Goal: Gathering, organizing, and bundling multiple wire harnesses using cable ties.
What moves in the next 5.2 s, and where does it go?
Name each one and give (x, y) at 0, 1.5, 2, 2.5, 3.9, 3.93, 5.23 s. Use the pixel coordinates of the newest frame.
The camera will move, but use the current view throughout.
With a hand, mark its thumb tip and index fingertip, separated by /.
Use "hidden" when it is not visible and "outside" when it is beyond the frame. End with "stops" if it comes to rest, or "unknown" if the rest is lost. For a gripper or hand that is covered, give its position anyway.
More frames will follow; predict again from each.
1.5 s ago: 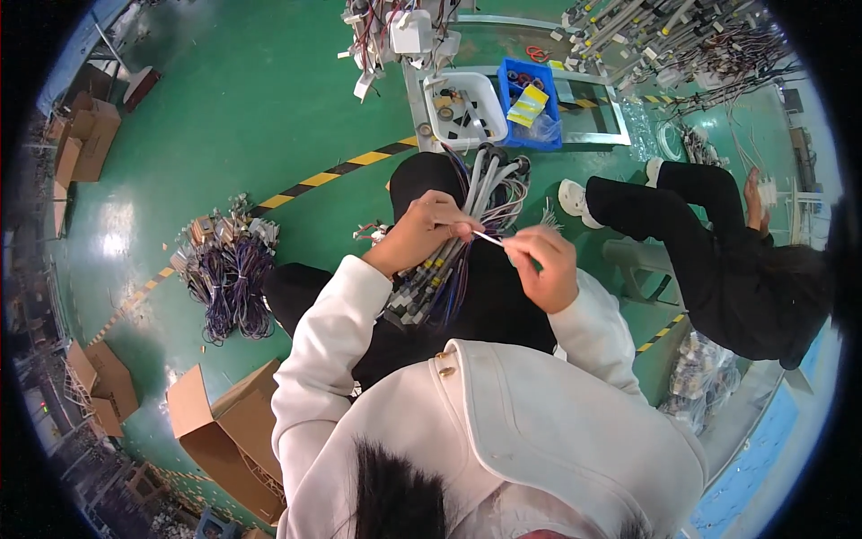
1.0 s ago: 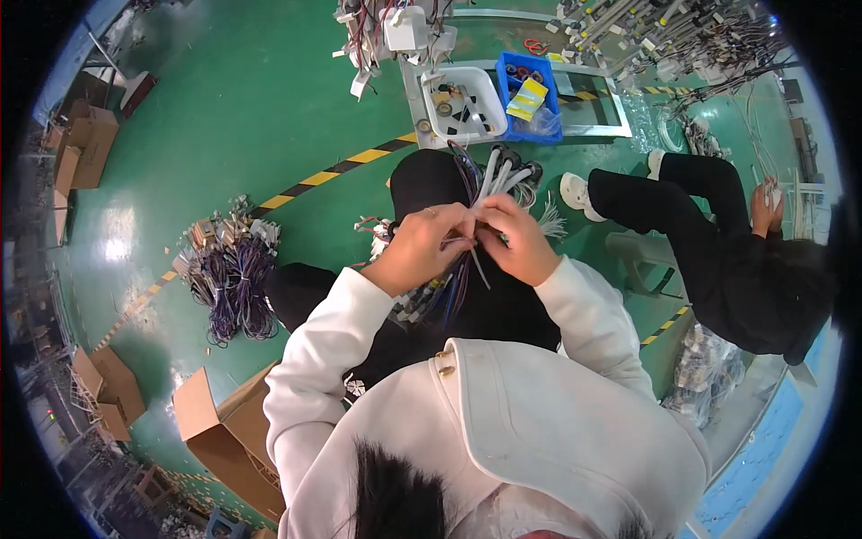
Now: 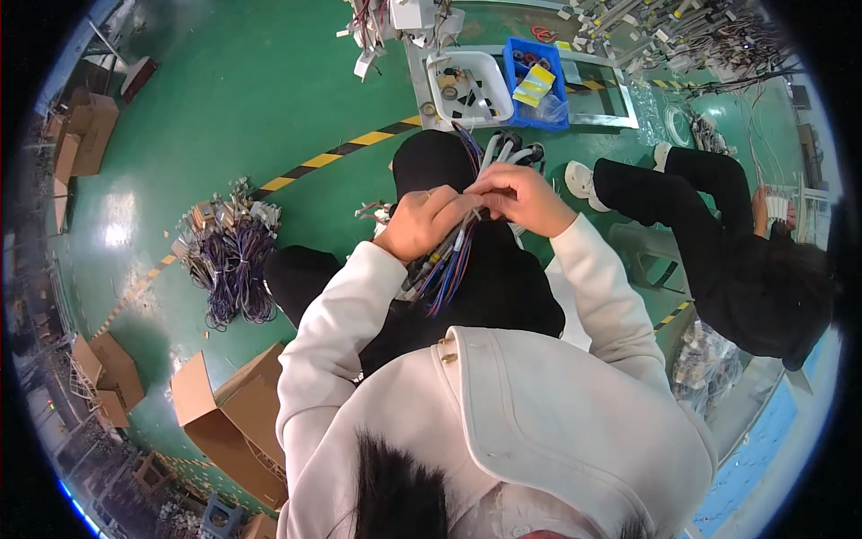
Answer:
wire harness bundle with grey sleeves: (469, 216) (462, 223) (367, 193) (347, 216) (416, 212) (417, 212) (291, 223)
left hand: (463, 215)/(474, 200) (373, 292)/(376, 285) (383, 220)/(399, 177) (378, 242)/(393, 218) (427, 245)/(448, 232) (427, 243)/(447, 231) (293, 196)/(298, 195)
right hand: (482, 203)/(472, 197) (491, 221)/(455, 198) (396, 235)/(381, 186) (379, 243)/(374, 232) (467, 201)/(461, 174) (471, 208)/(465, 180) (316, 274)/(313, 236)

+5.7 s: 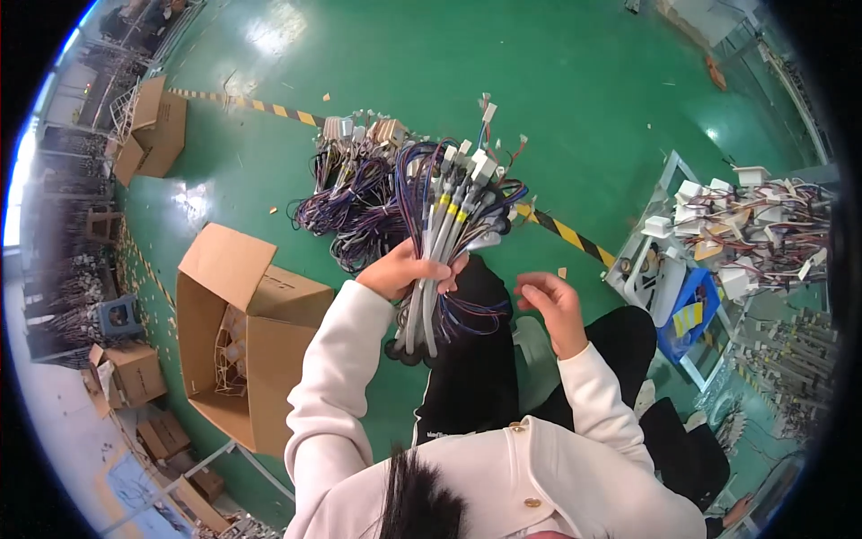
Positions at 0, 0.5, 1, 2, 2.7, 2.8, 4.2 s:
wire harness bundle with grey sleeves: (442, 243) (564, 325) (657, 387) (678, 434) (687, 438) stops
left hand: (447, 275)/(461, 255) (535, 380)/(569, 346) (614, 425)/(631, 401) (653, 457)/(667, 424) (671, 448)/(678, 427) (671, 447)/(679, 426) (679, 445)/(687, 426)
right hand: (529, 289)/(521, 280) (641, 362)/(635, 347) (652, 420)/(690, 394) (682, 446)/(688, 435) (684, 453)/(688, 437) (684, 452)/(687, 438) (683, 457)/(686, 448)

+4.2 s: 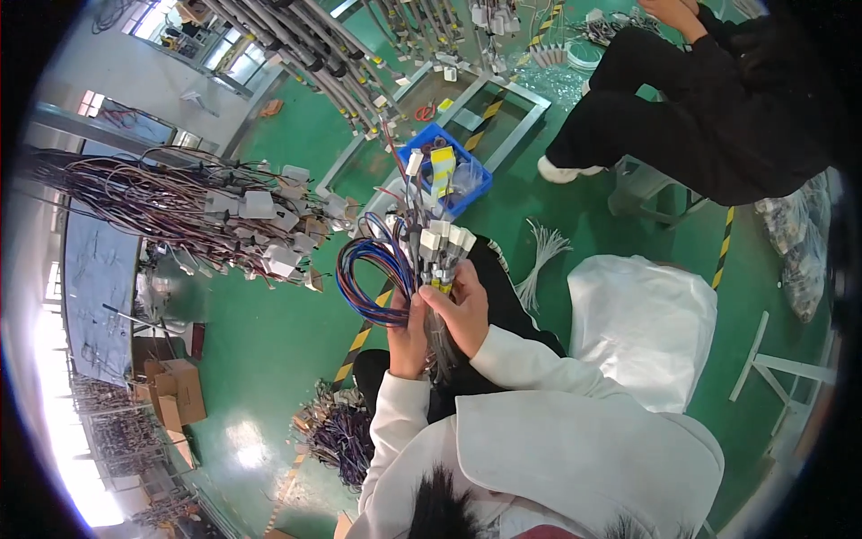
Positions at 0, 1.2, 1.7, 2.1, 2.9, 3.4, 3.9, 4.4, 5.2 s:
wire harness bundle with grey sleeves: (418, 274) (410, 284) (414, 284) (409, 288) (406, 295) (363, 308) (381, 291) (383, 291) (355, 316)
white cable tie: hidden hidden hidden (428, 331) (395, 349) (375, 360) hidden hidden hidden
left hand: (418, 297)/(411, 279) (414, 308)/(401, 283) (418, 309)/(409, 285) (409, 300)/(410, 280) (440, 332)/(424, 291) (349, 328)/(385, 310) (405, 322)/(382, 292) (406, 331)/(379, 297) (358, 347)/(368, 312)
right hand: (425, 294)/(436, 272) (417, 301)/(419, 294) (427, 281)/(431, 295) (412, 272)/(418, 285) (402, 270)/(410, 268) (415, 292)/(416, 299) (399, 310)/(407, 280) (388, 317)/(400, 266) (382, 353)/(384, 316)

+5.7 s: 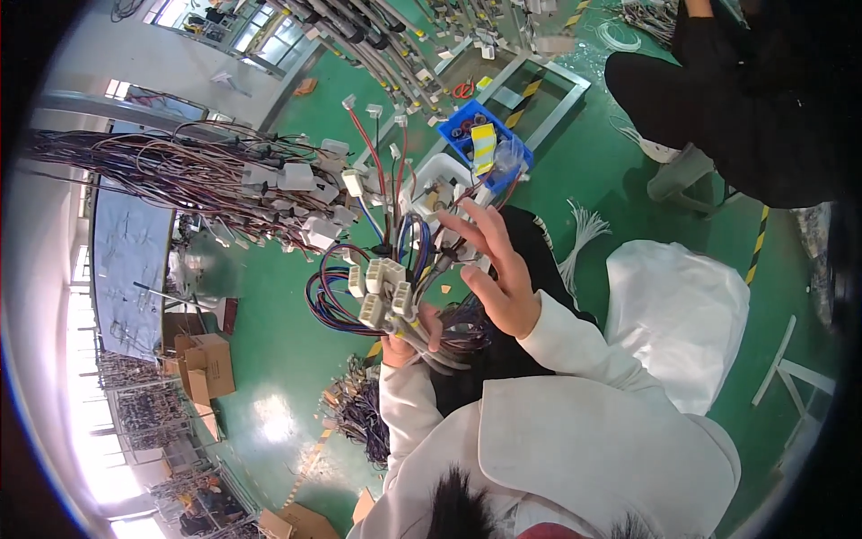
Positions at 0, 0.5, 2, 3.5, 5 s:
wire harness bundle with grey sleeves: (397, 290) (391, 293) (349, 420) hidden hidden
left hand: (391, 333)/(429, 305) (381, 332)/(424, 319) (353, 415)/(354, 406) (379, 393)/(375, 387) (335, 313)/(315, 289)
right hand: (469, 275)/(469, 207) (456, 298)/(440, 234) (376, 444)/(370, 425) (370, 350)/(372, 349) (380, 307)/(372, 292)

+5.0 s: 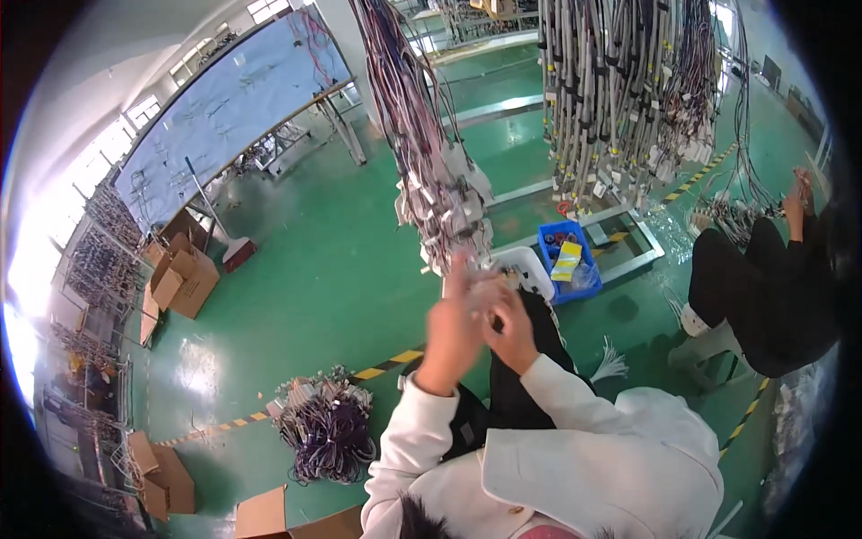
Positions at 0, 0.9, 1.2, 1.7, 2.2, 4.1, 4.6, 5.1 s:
wired white box with yellow rim: (474, 286) (441, 345) (436, 345) (440, 343) (452, 331) (447, 297) (443, 285) (425, 292)
wired white box with yellow rim: hidden hidden hidden hidden hidden (493, 297) (464, 286) (447, 299)
left hand: (482, 294)/(473, 266) (394, 323)/(436, 306) (383, 328)/(428, 304) (390, 329)/(433, 304) (460, 339)/(444, 307) (417, 292)/(429, 266) (457, 291)/(424, 252) (443, 300)/(416, 257)
right hand: (483, 321)/(485, 306) (475, 375)/(477, 349) (471, 375)/(465, 370) (458, 371)/(455, 368) (461, 355)/(455, 347) (493, 289)/(488, 261) (471, 278)/(471, 240) (479, 313)/(471, 296)

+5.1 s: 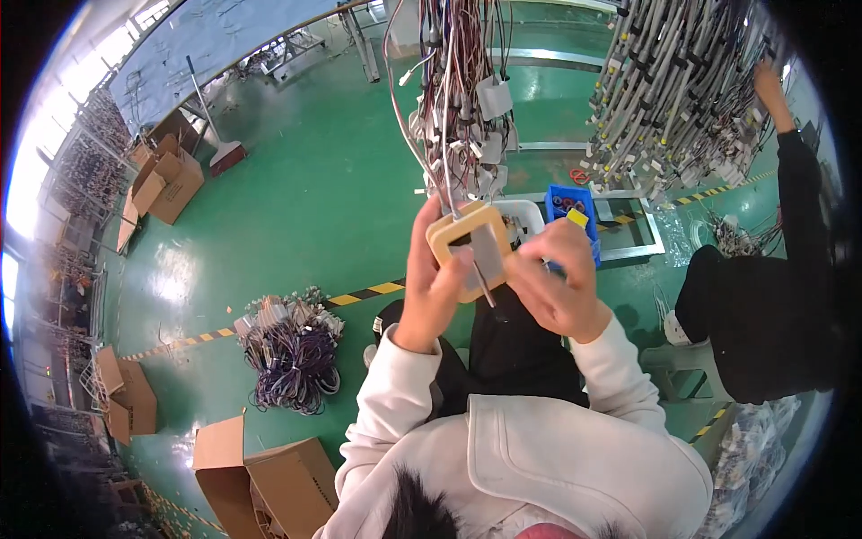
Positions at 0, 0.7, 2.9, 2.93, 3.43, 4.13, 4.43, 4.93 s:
wired white box with yellow rim: (448, 239) (466, 246) (459, 171) (459, 169) (443, 169) (449, 174) (436, 184) hidden
wired white box with yellow rim: (474, 252) (485, 248) (471, 180) (472, 178) (456, 180) (471, 182) (449, 192) hidden
wired white box with yellow rim: hidden hidden (505, 193) (505, 193) (486, 196) (501, 194) (469, 206) (451, 207)
left hand: (470, 253)/(444, 193) (493, 274)/(443, 204) (473, 183)/(450, 135) (470, 182)/(447, 132) (458, 178)/(439, 133) (509, 215)/(414, 120) (473, 203)/(417, 136) (412, 182)/(427, 146)
right hand: (508, 277)/(509, 258) (492, 276)/(489, 271) (502, 246)/(523, 231) (496, 250)/(518, 232) (483, 251)/(515, 161) (476, 245)/(527, 166) (465, 254)/(513, 172) (499, 250)/(474, 237)

